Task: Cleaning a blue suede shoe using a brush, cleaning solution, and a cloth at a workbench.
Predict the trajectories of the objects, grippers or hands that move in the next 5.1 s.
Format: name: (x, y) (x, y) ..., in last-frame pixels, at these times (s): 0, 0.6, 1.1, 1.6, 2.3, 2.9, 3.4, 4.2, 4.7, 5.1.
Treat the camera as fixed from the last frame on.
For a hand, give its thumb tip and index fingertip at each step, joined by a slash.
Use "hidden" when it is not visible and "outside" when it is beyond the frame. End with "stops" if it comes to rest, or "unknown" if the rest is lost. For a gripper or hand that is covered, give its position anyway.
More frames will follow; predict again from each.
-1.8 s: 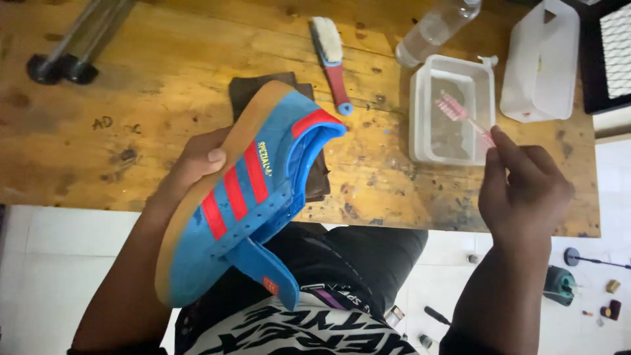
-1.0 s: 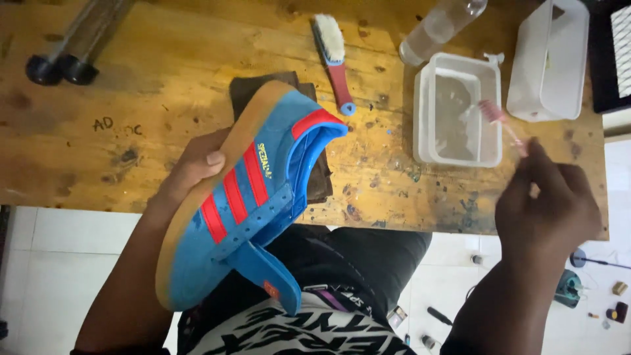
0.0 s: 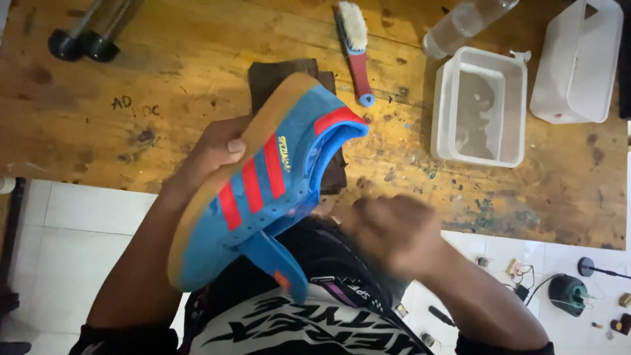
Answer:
pink toothbrush: (333, 212) (341, 196) (333, 207) (347, 187) (353, 174) (337, 205) (347, 177) (365, 152) (330, 203) (351, 178)
left hand: (264, 147)/(279, 136) (251, 139)/(262, 137) (253, 146)/(267, 137) (258, 152)/(273, 141) (256, 151)/(271, 146) (253, 156)/(274, 138) (249, 144)/(258, 134) (243, 140)/(260, 142) (241, 153)/(261, 126) (252, 146)/(266, 141)
right hand: (371, 215)/(372, 212) (359, 210)/(340, 196) (366, 219)/(358, 218) (370, 200)/(356, 188) (357, 225)/(343, 212) (351, 225)/(336, 222) (374, 196)/(355, 176) (393, 178)/(381, 159) (367, 202)/(356, 196) (347, 230)/(341, 226)

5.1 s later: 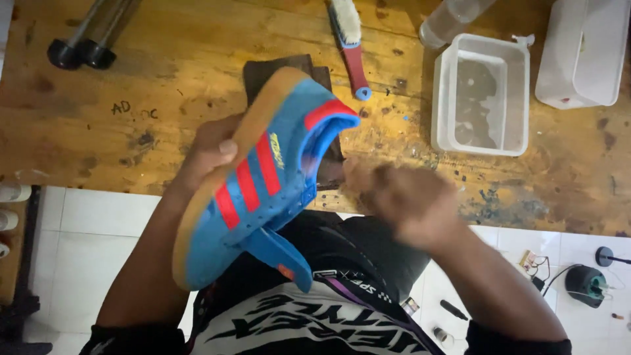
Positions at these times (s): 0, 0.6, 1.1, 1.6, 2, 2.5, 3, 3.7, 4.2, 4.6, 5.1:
blue suede shoe with red stripes: (258, 180) (254, 182) (253, 179) (247, 173) (207, 153) (222, 159) (238, 168) (255, 175) (253, 180) stops
pink toothbrush: (345, 174) (325, 200) (390, 128) (395, 118) (394, 114) (375, 132) stops
brown folded cloth: (294, 116) (294, 116) (294, 116) (294, 116) (294, 116) (303, 126) (326, 114) (341, 136) (351, 156) (352, 193) (337, 181)
left hand: (248, 145)/(262, 140) (244, 148)/(261, 140) (231, 133)/(247, 128) (224, 121)/(232, 133) (221, 120)/(232, 129) (213, 136)/(225, 139) (207, 123)/(225, 121) (227, 134)/(237, 113) (233, 141)/(253, 114) (232, 142)/(248, 94) (234, 142)/(255, 120)
right hand: (344, 225)/(337, 222) (352, 197)/(353, 192) (417, 153)/(410, 132) (402, 140)/(413, 133) (392, 136)/(403, 140) (296, 125)/(331, 81) (323, 120)/(361, 46) (327, 150)/(307, 124) (290, 170)/(293, 167) (282, 220)/(287, 221) (358, 195)/(326, 178)

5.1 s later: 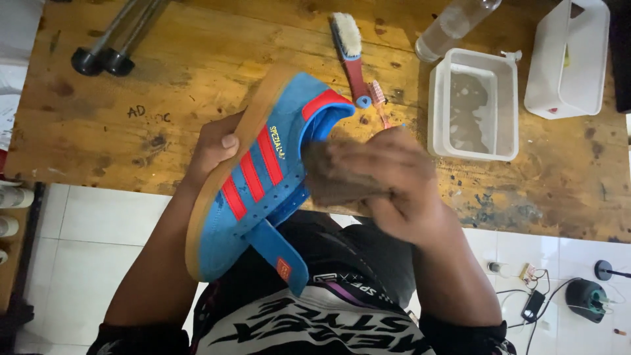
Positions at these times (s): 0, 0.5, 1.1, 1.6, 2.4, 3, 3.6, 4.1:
blue suede shoe with red stripes: (258, 177) (256, 175) (262, 170) (251, 166) (253, 170) (267, 164) (256, 141) (251, 154)
pink toothbrush: (381, 110) (381, 110) (381, 110) (377, 111) (374, 112) (481, 128) (515, 124) (517, 124)
brown folded cloth: (340, 176) (351, 177) (388, 166) (336, 133) (336, 154) stops
left hand: (243, 141)/(263, 122) (253, 142)/(272, 114) (228, 143)/(251, 118) (207, 136)/(229, 121) (214, 136)/(237, 129) (228, 132)/(246, 107) (200, 108)/(216, 125) (202, 139)/(211, 135)
right hand: (361, 186)/(331, 169) (299, 204)/(304, 205) (407, 167)/(400, 151) (337, 118)/(337, 88) (383, 127)/(392, 122) (493, 147)/(495, 122) (516, 151)/(518, 149) (513, 146)/(510, 132)

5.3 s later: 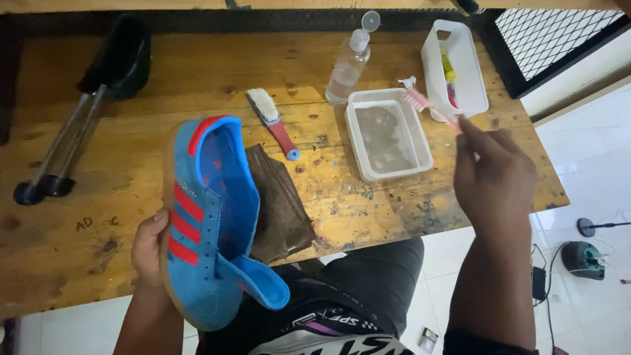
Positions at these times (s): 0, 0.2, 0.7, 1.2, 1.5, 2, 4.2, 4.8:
blue suede shoe with red stripes: (211, 225) (213, 225) (217, 221) (224, 224) (226, 227) (225, 225) (280, 223) (272, 218)
pink toothbrush: (446, 118) (428, 125) (360, 190) (269, 228) (265, 232) (257, 252) (326, 249) (328, 257)
left hand: (163, 214)/(175, 214) (164, 213)/(173, 215) (173, 208)/(193, 201) (184, 223)/(212, 212) (194, 222)/(206, 231) (191, 230)/(216, 224) (237, 245)/(264, 228) (225, 247)/(254, 231)
right hand: (463, 138)/(458, 120) (449, 154)/(446, 138) (384, 196)/(376, 186) (280, 222)/(284, 227) (266, 226)/(283, 229) (255, 249)/(261, 252) (337, 234)/(359, 254) (365, 225)/(385, 249)

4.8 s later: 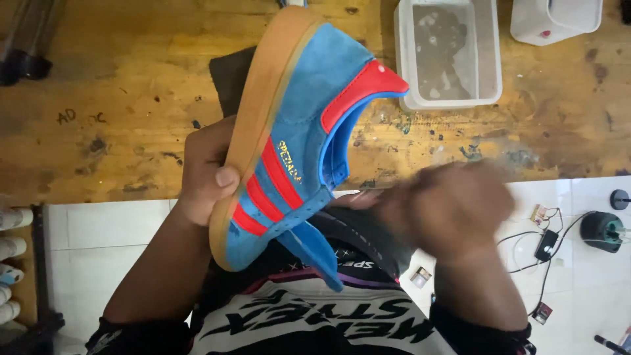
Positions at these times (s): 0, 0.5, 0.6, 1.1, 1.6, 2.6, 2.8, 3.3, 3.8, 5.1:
blue suede shoe with red stripes: (294, 143) (279, 148) (286, 152) (277, 155) (278, 157) (283, 160) (281, 158) (264, 162) (266, 158) (285, 160)
pink toothbrush: (357, 200) (348, 207) (359, 190) (344, 190) (347, 184) (364, 192) (353, 204) (493, 66) (532, 65) (336, 195)
left hand: (230, 173)/(268, 156) (221, 169)/(256, 152) (224, 174)/(254, 162) (220, 169)/(258, 155) (224, 169)/(254, 163) (222, 176)/(256, 169) (219, 171)/(251, 162) (224, 154)/(234, 137) (224, 139)/(234, 135) (228, 171)/(260, 156)
right hand: (412, 168)/(432, 201) (411, 181)/(430, 210) (419, 167)/(430, 203) (379, 167)/(396, 201) (376, 156)/(394, 185) (397, 169)/(424, 201) (402, 172)/(431, 201) (527, 59)/(534, 85) (541, 71)/(560, 97) (326, 211)/(354, 209)

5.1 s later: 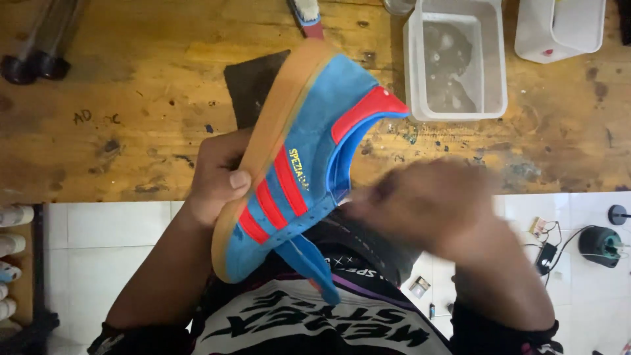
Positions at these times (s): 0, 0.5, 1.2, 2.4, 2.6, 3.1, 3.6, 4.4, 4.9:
blue suede shoe with red stripes: (300, 163) (287, 154) (295, 157) (293, 155) (297, 157) (298, 156) (288, 148) (224, 136) (216, 140)
pink toothbrush: (350, 199) (382, 182) (353, 197) (351, 195) (335, 212) (346, 205) (377, 181) (368, 98) (360, 95)
left hand: (247, 171)/(274, 158) (231, 170)/(257, 167) (231, 175)/(267, 166) (234, 168)/(252, 174) (236, 170)/(265, 169) (240, 171)/(269, 167) (230, 166)/(253, 168) (165, 140)/(174, 143) (141, 141)/(158, 149)
right hand: (340, 214)/(368, 213) (361, 197)/(406, 206) (326, 211)/(352, 217) (348, 192)/(377, 207) (344, 201)/(378, 220) (360, 184)/(394, 219) (421, 156)/(446, 193) (382, 135)/(385, 122) (367, 132)/(367, 121)

